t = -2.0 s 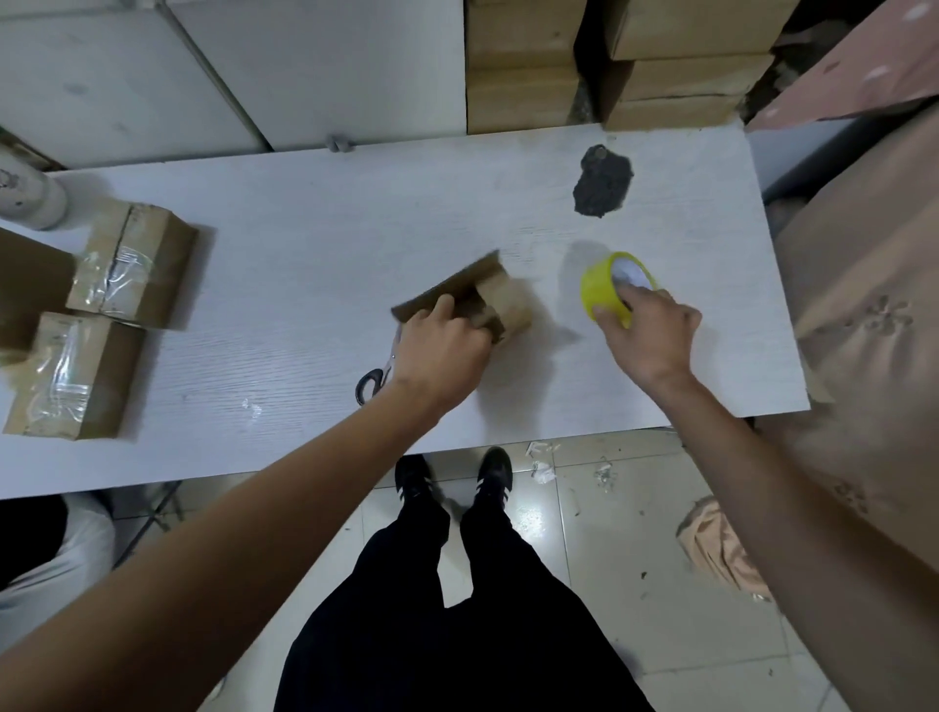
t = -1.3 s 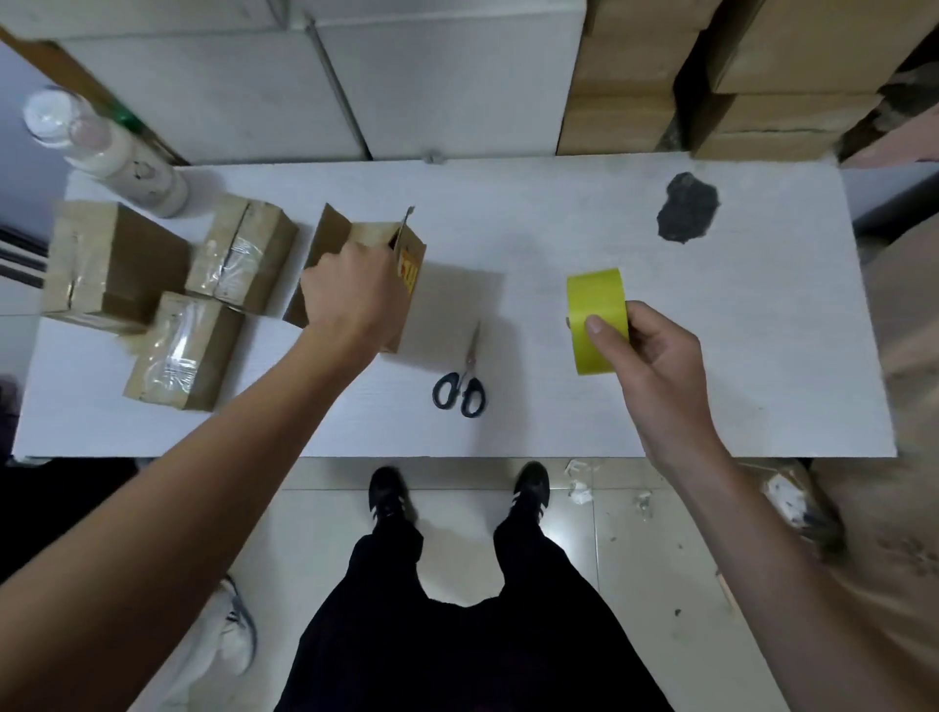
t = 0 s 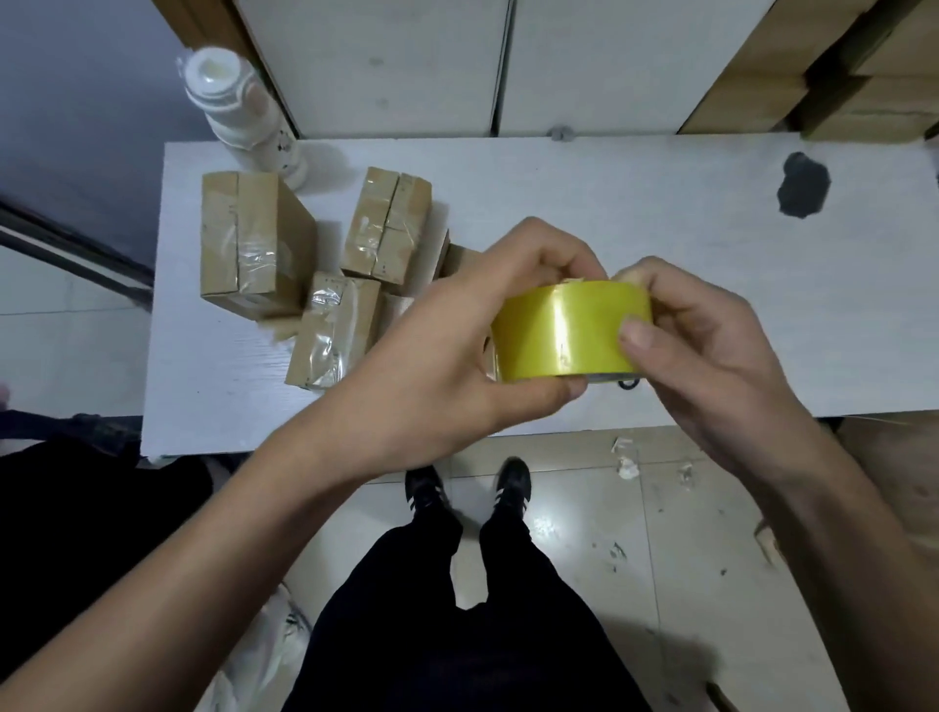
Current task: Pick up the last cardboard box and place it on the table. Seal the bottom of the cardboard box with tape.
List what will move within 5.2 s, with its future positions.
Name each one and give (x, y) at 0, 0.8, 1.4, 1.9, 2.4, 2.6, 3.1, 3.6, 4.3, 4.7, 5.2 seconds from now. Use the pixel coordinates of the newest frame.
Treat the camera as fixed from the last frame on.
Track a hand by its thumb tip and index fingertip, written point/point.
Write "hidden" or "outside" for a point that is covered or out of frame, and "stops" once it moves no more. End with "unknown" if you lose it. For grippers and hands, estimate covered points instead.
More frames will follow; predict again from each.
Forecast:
small cardboard box with yellow sticker: (449, 264) (449, 264) (449, 264) (449, 264) (449, 264) (449, 264) (477, 271) (470, 267) (473, 274) (469, 262) (469, 265)
yellow tape roll: (572, 332) (593, 322) (556, 395) (564, 394) (644, 364) (682, 340) (691, 331) (669, 337) (644, 376) (632, 364) (585, 334)
left hand: (573, 381)/(579, 296) (548, 278)/(556, 262) (455, 347)/(471, 347) (398, 292)/(417, 287) (429, 306)/(453, 285) (449, 304)/(469, 291) (454, 303)/(473, 287) (457, 298)/(462, 275) (470, 289)/(469, 290) (505, 291)/(485, 294) (477, 294)/(473, 312)
right hand: (626, 311)/(607, 329) (566, 333)/(608, 354) (519, 382)/(567, 413) (540, 367)/(578, 401) (588, 317)/(629, 314) (608, 298)/(644, 305) (613, 289)/(643, 300) (598, 289)/(625, 300) (595, 336)/(613, 350) (585, 328)/(601, 339) (554, 323)/(559, 309)

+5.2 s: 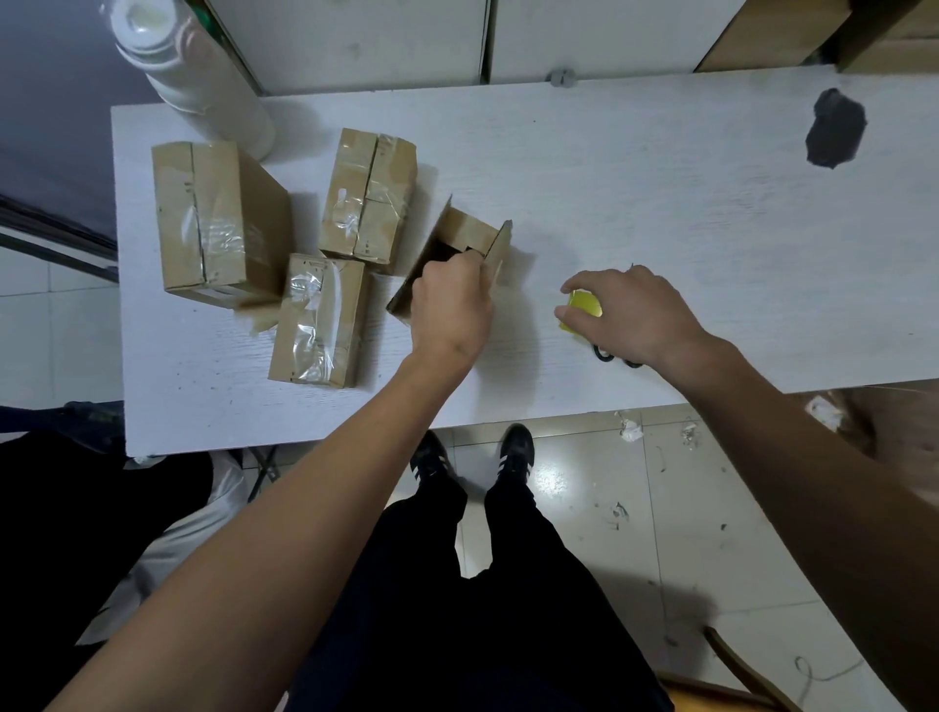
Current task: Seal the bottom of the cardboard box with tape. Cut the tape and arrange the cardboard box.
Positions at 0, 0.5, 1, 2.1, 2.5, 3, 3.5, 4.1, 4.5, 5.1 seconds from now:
small cardboard box with yellow sticker: (455, 264) (480, 273) (478, 263) (472, 282) (460, 266) (434, 256) (421, 256) (421, 261) stops
yellow tape roll: (590, 313) (583, 324) (559, 303) (605, 310) (597, 316) (559, 295) (563, 303) stops
black-handled scissors: (616, 349) (616, 349) (616, 349) (616, 349) (616, 349) (616, 349) (619, 320) (631, 340) (659, 336) (463, 336)
left hand: (470, 273)/(466, 296) (467, 249)/(471, 268) (442, 227)/(447, 252) (472, 317)/(495, 263) (521, 290)/(464, 265) (451, 253)/(435, 267) (441, 256)/(435, 273) stops
right hand: (556, 304)/(562, 286) (530, 289)/(554, 303) (529, 285)/(530, 279) (565, 283)/(557, 284) (546, 291)/(550, 284) (520, 269)/(536, 275) (623, 302)/(639, 290) (621, 354)/(656, 343) (652, 341)/(647, 333) (450, 342)/(447, 338)

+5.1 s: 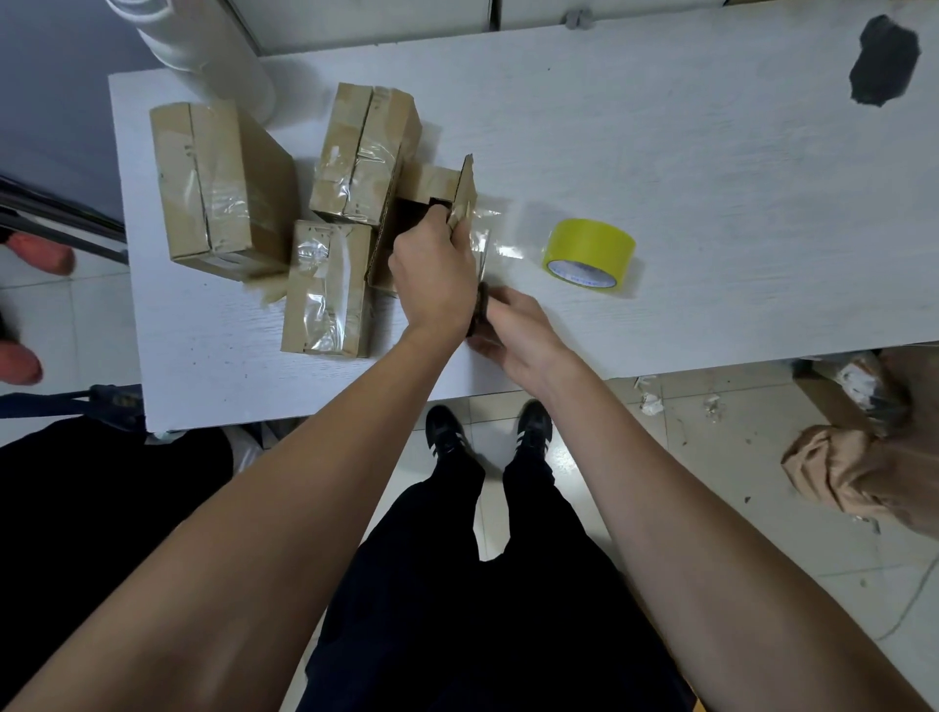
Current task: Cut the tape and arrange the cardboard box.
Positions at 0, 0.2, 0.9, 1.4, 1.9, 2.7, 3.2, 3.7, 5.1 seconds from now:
small cardboard box with yellow sticker: (428, 220) (430, 220) (441, 223) (433, 219) (428, 214) (434, 218) (488, 223) (387, 255) (517, 272)
yellow tape roll: (590, 252) (590, 252) (590, 252) (590, 252) (590, 252) (590, 252) (738, 309) (902, 372) (626, 351)
black-handled scissors: (480, 286) (493, 264) (511, 276) (551, 289) (697, 305) (683, 269) stops
left hand: (451, 219)/(444, 238) (454, 222)/(449, 240) (467, 227)/(461, 244) (451, 225)/(455, 233) (453, 218)/(448, 234) (457, 217)/(452, 235) (485, 193)/(466, 225) (372, 211)/(335, 260) (534, 296)/(509, 267)
right hand: (465, 307)/(461, 303) (483, 288)/(480, 285) (493, 312)/(520, 224) (547, 316)/(527, 231) (676, 323)/(692, 333) (496, 256)/(497, 238) (538, 202)/(559, 213) (863, 247)/(847, 302) (613, 299)/(590, 273)

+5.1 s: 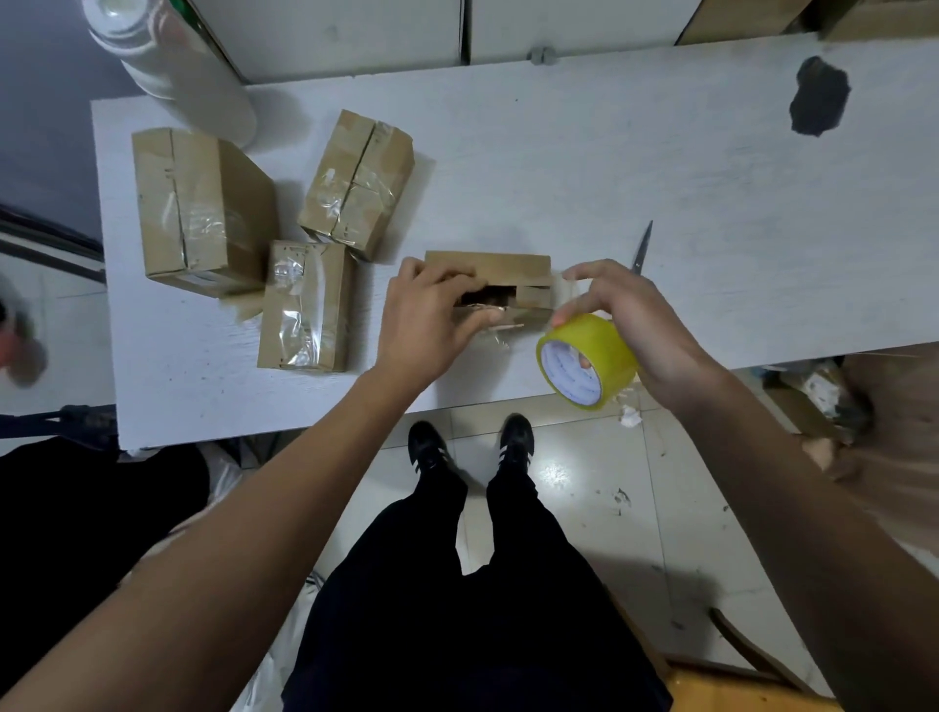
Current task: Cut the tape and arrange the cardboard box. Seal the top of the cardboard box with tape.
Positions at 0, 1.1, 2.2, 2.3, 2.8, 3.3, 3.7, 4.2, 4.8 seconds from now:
yellow tape roll: (585, 360) (587, 370) (576, 343) (566, 342) (617, 606) (587, 422) (585, 411) (593, 417) (581, 406)
left hand: (504, 309)/(481, 283) (505, 329)/(493, 301) (602, 304)/(589, 250) (573, 288)/(576, 260) (571, 519)/(588, 502) (505, 382)/(476, 341) (470, 327)/(477, 352) (370, 285)/(381, 310) (326, 302)/(332, 313)
right hand: (575, 311)/(555, 287) (598, 332)/(600, 294) (581, 325)/(634, 236) (565, 327)/(639, 235) (617, 470)/(555, 538) (598, 401)/(594, 440) (585, 401)/(608, 438) (584, 390)/(624, 439) (496, 397)/(500, 301)

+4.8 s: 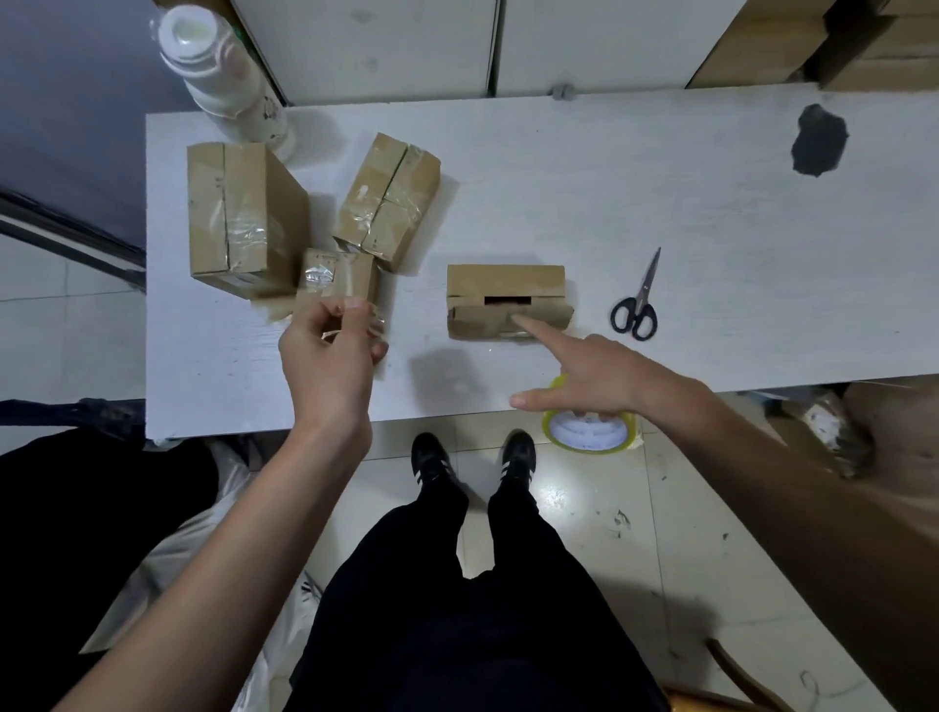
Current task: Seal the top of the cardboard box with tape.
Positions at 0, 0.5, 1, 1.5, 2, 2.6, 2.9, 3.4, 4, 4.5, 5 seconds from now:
small cardboard box with yellow sticker: (508, 301) (510, 275) (515, 277) (527, 264) (521, 238) (521, 238) (517, 235) (526, 255) (528, 283) (536, 280) (547, 274)
yellow tape roll: (590, 415) (586, 366) (596, 298) (592, 283) (663, 233) (647, 264) (619, 266) (602, 317) (623, 293) (662, 317) (663, 302)
left hand: (359, 306)/(365, 316) (441, 282)/(412, 266) (429, 260)/(408, 271) (432, 285)/(406, 278) (424, 258)/(422, 261) (388, 261)/(391, 264) (370, 286)/(373, 298) (359, 315)/(365, 321) (360, 258)/(352, 254) (410, 288)/(406, 282) (448, 280)/(445, 274)
right hand: (510, 403)/(516, 314) (508, 364)/(513, 314) (517, 277)/(553, 300) (522, 269)/(558, 251) (560, 235)/(617, 222) (590, 267)/(597, 274) (551, 290)/(550, 255) (527, 332)/(556, 295) (525, 296)/(586, 291) (577, 321)/(604, 305) (586, 299)/(609, 294)

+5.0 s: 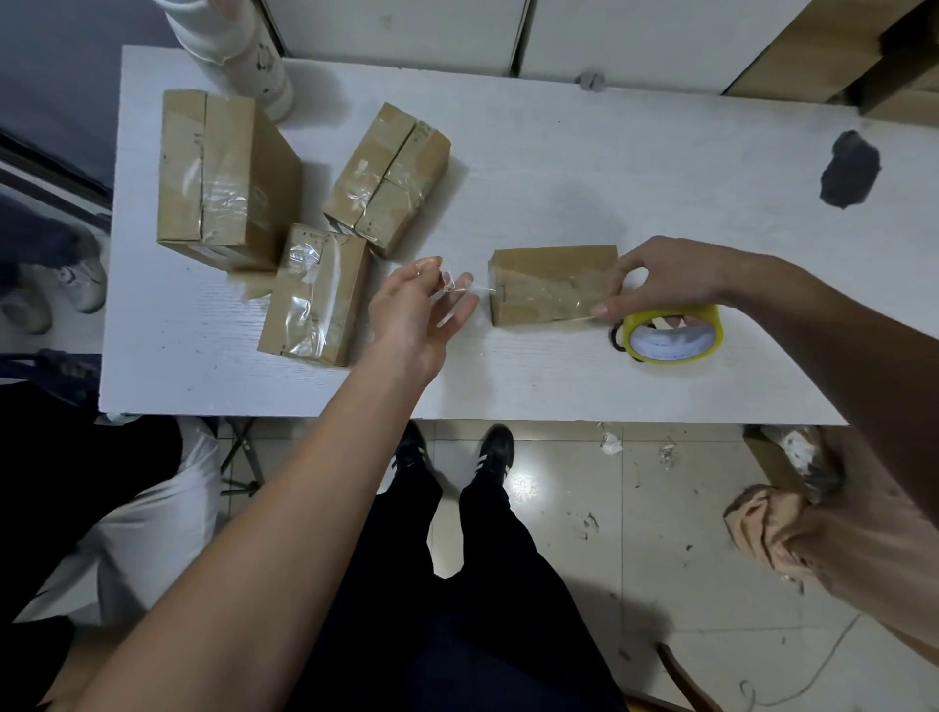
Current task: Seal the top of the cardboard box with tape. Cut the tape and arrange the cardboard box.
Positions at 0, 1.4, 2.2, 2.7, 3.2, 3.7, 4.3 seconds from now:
small cardboard box with yellow sticker: (553, 285) (555, 271) (544, 220) (551, 212) (546, 275) (539, 282) (536, 278)
yellow tape roll: (672, 329) (687, 311) (745, 288) (752, 331) (690, 354) (656, 331) (646, 307)
left hand: (445, 277)/(442, 269) (433, 295)/(433, 288) (473, 245)/(472, 228) (539, 231)/(572, 153) (514, 278)/(552, 210) (517, 273)/(500, 224) (476, 262)/(454, 228)
right hand: (591, 316)/(615, 312) (599, 311)/(591, 294) (718, 283)/(684, 271) (733, 323)/(717, 327) (607, 326)/(646, 356) (575, 296)/(617, 323) (557, 265)/(604, 300)

